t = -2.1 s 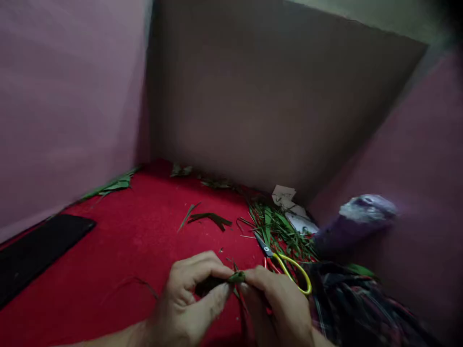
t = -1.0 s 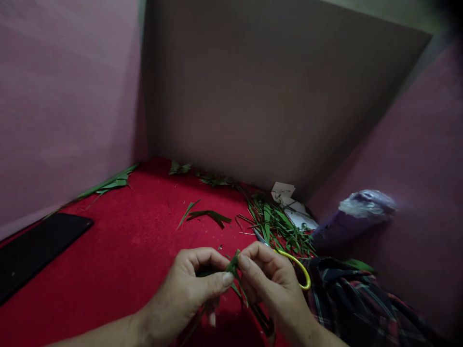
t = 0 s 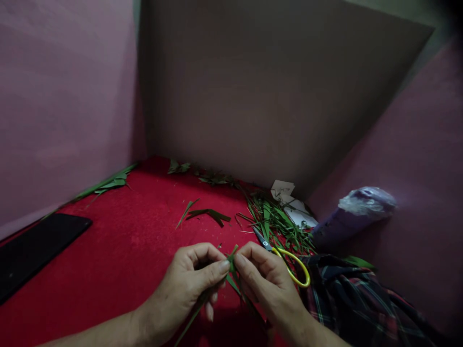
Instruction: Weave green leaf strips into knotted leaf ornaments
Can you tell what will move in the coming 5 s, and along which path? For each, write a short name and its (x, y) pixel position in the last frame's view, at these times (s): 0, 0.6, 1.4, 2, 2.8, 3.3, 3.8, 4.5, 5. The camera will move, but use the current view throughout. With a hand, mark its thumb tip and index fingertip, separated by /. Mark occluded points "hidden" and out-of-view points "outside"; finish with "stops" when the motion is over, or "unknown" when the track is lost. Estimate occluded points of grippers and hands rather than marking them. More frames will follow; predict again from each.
knotted green leaf ornament: (231, 267) (229, 262) (227, 263) (227, 263) (235, 296) (237, 309) stops
left hand: (230, 261)/(226, 276) (237, 265)/(228, 263) (230, 260)/(229, 260) (227, 258)/(227, 258) (221, 290)/(232, 289) (210, 326)/(235, 312) (215, 331)/(244, 314) (210, 329)/(237, 314) (215, 336)/(234, 319)
right hand: (235, 253)/(240, 272) (235, 255)/(238, 270) (234, 263)/(235, 280) (235, 265)/(237, 281) (248, 290)/(243, 303) (249, 308)/(243, 315) (254, 312)/(246, 310) (253, 311)/(246, 311) (250, 302)/(243, 303)

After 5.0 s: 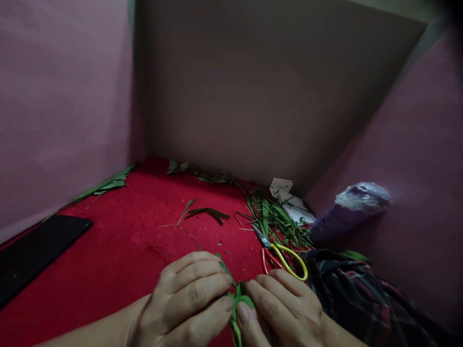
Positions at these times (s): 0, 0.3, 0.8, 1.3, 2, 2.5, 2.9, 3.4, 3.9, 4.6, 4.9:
knotted green leaf ornament: (237, 303) (236, 303) (235, 303) (237, 293) (230, 263) (227, 262) (223, 261) (229, 267) (227, 262) stops
left hand: (213, 327)/(232, 311) (215, 307)/(230, 316) (210, 324)/(229, 316) (221, 307)/(245, 304) (235, 257)/(230, 262) (232, 259)/(225, 265) (226, 250)/(220, 260) (233, 261)/(225, 269) (237, 271)/(229, 264) (233, 264)/(228, 261) (233, 267)/(228, 263)
right hand: (248, 295)/(241, 296) (252, 308)/(243, 316) (247, 310)/(243, 316) (255, 299)/(241, 294) (235, 258)/(241, 275) (234, 258)/(230, 270) (247, 255)/(232, 246) (231, 270)/(232, 274) (232, 262)/(236, 277) (231, 257)/(235, 273) (230, 257)/(234, 274)

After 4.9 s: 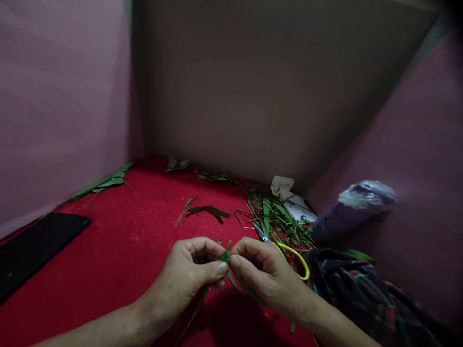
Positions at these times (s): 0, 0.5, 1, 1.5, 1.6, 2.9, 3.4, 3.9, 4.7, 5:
left hand: (233, 267)/(228, 263) (227, 243)/(225, 265) (233, 259)/(229, 262) (230, 260)/(228, 261) (230, 260)/(229, 261) (225, 240)/(227, 258) (228, 245)/(226, 264) (232, 263)/(227, 264) (218, 229)/(215, 237) (206, 204)/(208, 203)
right hand: (231, 256)/(234, 274) (235, 250)/(240, 266) (237, 247)/(240, 263) (239, 247)/(241, 260) (238, 247)/(242, 260) (237, 251)/(241, 265) (238, 248)/(242, 262) (233, 249)/(237, 258) (233, 251)/(238, 257) (230, 258)/(234, 262)

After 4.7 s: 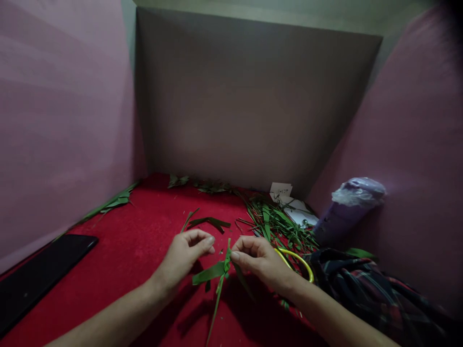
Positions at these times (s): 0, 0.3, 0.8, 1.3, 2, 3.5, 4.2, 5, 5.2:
knotted green leaf ornament: (226, 266) (224, 271) stops
forked green leaf strips: (209, 221) (209, 221) (217, 222) (223, 223) (229, 238) (237, 248) stops
left hand: (216, 237)/(214, 245) (205, 214)/(207, 214) (214, 214)/(213, 209) (217, 226)/(214, 228) (226, 244)/(220, 243) (232, 263)/(223, 263) (231, 267)/(224, 263) (234, 262)/(225, 263) (233, 263)/(225, 263)
right hand: (230, 256)/(236, 263) (228, 263)/(233, 268) (228, 265)/(234, 269) (225, 269)/(231, 272) (227, 267)/(231, 272) (231, 258)/(238, 267) (235, 251)/(233, 256) stops

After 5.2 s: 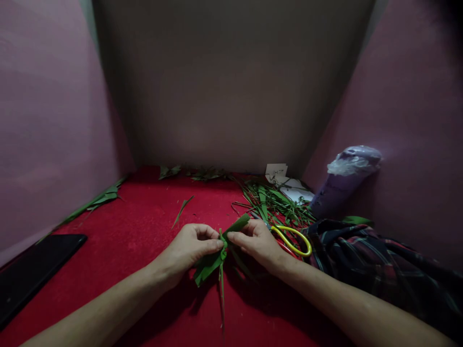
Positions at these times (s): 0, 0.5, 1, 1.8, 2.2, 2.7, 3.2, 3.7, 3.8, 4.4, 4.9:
forked green leaf strips: (233, 228) (234, 229) (234, 227) (225, 241) (209, 245) (208, 253) (219, 248) (221, 242) stops
left hand: (228, 244)/(219, 245) (227, 244)/(219, 244) (227, 244)/(219, 246) (226, 243)/(218, 246) (223, 233)/(216, 236) (219, 240)/(213, 240) (220, 238)/(214, 239) (222, 239)/(216, 241) stops
right hand: (228, 236)/(228, 241) (230, 234)/(229, 241) (231, 234)/(231, 241) (228, 248)/(219, 249) (233, 253)/(215, 240) (229, 253)/(215, 247) (223, 237)/(224, 246) (225, 238)/(225, 245) stops

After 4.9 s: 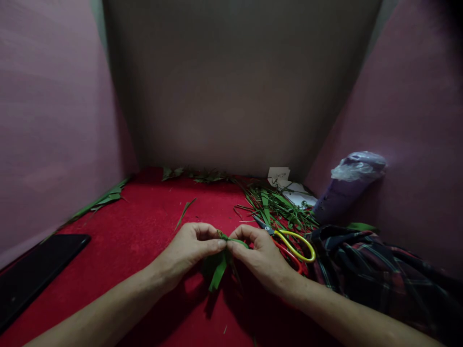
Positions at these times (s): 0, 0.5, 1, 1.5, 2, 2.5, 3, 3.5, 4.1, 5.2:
left hand: (230, 243)/(223, 246) (227, 232)/(219, 248) (227, 246)/(223, 248) (222, 252)/(222, 248) (228, 246)/(224, 249) (224, 244)/(221, 257) (229, 233)/(224, 251) (227, 232)/(221, 252) (229, 237)/(222, 255) (223, 236)/(204, 252)
right hand: (230, 243)/(230, 250) (231, 246)/(229, 253) (231, 245)/(230, 252) (229, 247)/(229, 255) (228, 242)/(232, 251) (228, 244)/(230, 252) (226, 245)/(229, 253) (224, 253)/(231, 258) (223, 252)/(233, 259) (223, 254)/(224, 262)

